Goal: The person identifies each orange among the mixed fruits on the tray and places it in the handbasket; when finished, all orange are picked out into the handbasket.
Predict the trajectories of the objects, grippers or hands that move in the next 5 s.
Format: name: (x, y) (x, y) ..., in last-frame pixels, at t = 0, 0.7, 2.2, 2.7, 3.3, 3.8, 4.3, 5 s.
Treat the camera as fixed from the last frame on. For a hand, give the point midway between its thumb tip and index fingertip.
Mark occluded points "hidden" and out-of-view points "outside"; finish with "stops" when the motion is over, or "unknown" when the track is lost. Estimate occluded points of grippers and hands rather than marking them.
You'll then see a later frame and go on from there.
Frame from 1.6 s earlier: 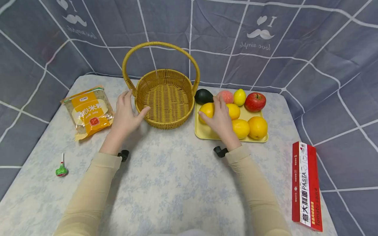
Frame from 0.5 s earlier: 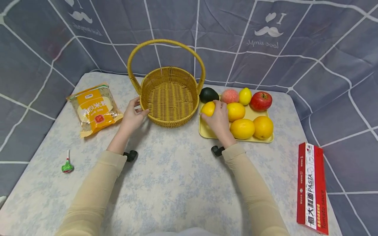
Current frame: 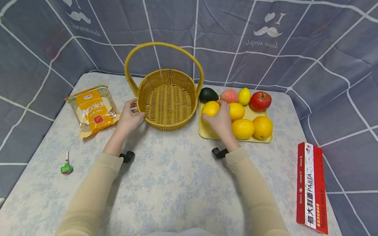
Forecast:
orange: (211, 111) (172, 107) (156, 104) (168, 101) stops
right hand: (209, 107) (169, 104) (152, 103) (166, 102) (209, 116) (238, 122) (240, 126) (240, 129)

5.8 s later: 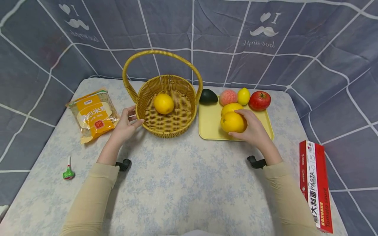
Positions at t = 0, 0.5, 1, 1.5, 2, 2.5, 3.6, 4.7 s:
orange: (233, 123) (203, 116) (168, 113) (156, 117) (153, 114) stops
orange: (266, 124) (266, 124) (266, 124) (266, 124) (266, 124) (266, 124) (266, 124) (253, 127)
right hand: (231, 123) (202, 115) (166, 111) (155, 114) (154, 111) (155, 112) (208, 120) (251, 119)

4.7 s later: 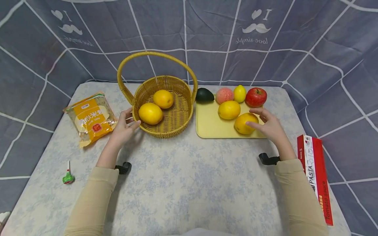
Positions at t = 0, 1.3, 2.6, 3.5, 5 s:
orange: (246, 124) (246, 124) (225, 117) (183, 109) (174, 109)
right hand: (247, 116) (246, 121) (226, 115) (183, 108) (171, 108)

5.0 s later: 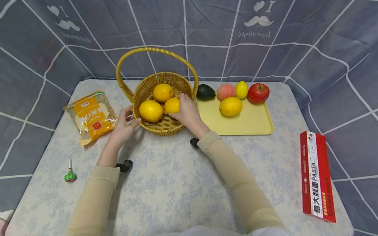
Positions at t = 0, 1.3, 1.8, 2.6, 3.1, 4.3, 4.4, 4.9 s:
right hand: (172, 105) (185, 109) (217, 107) (236, 100) (235, 101) (231, 105) (231, 106) (226, 107)

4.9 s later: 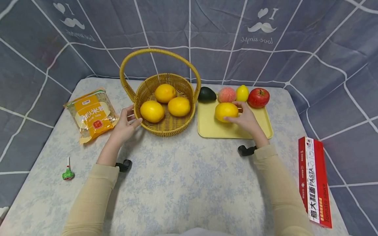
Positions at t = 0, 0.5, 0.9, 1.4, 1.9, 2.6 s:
orange: (227, 112) (211, 111) (187, 112) (175, 114) (175, 119) (177, 116)
right hand: (227, 109) (212, 108) (187, 110) (174, 113) (172, 117) (174, 113)

